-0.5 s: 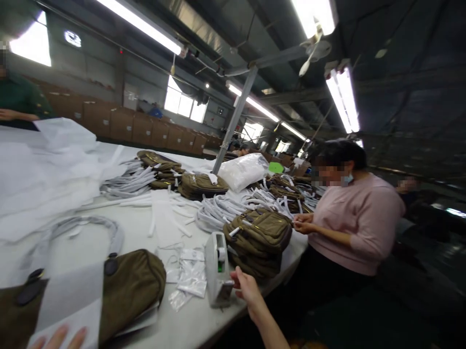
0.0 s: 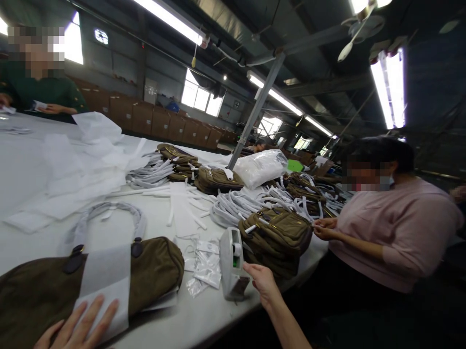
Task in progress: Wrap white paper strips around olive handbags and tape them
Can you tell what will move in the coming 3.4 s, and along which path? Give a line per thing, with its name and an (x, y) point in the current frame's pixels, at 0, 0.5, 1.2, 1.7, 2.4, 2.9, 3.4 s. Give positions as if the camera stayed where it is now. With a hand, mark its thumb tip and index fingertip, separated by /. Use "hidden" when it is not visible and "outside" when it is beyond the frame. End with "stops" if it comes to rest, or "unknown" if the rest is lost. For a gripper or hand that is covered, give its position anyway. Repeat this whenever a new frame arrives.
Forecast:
olive handbag with wrapped handles: hidden (86, 297) (97, 286) (95, 287) (81, 293) (76, 300) (76, 300)
white paper strip: hidden (104, 288) (109, 280) (116, 281) (106, 283) stops
piece of clear tape: hidden (241, 292) (154, 279) hidden hidden hidden hidden
piece of clear tape: hidden hidden hidden hidden hidden (242, 268) (239, 310)
right hand: (242, 263)/(243, 270) (241, 288)/(238, 296) (149, 281)/(153, 286) unknown

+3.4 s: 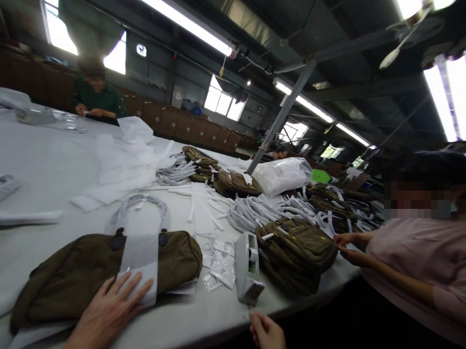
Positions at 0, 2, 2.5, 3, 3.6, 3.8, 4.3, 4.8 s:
olive handbag with wrapped handles: (116, 272) (137, 256) (140, 248) (144, 241) (123, 281) (121, 288) (114, 294) (116, 295)
white paper strip: (140, 266) (135, 256) (141, 247) (147, 239) (113, 278) (116, 287) (126, 291) (123, 304)
left hand: (137, 298)/(152, 281) (124, 299)/(120, 291) unknown
right hand: (248, 303)/(246, 315) (149, 269)/(145, 252) unknown

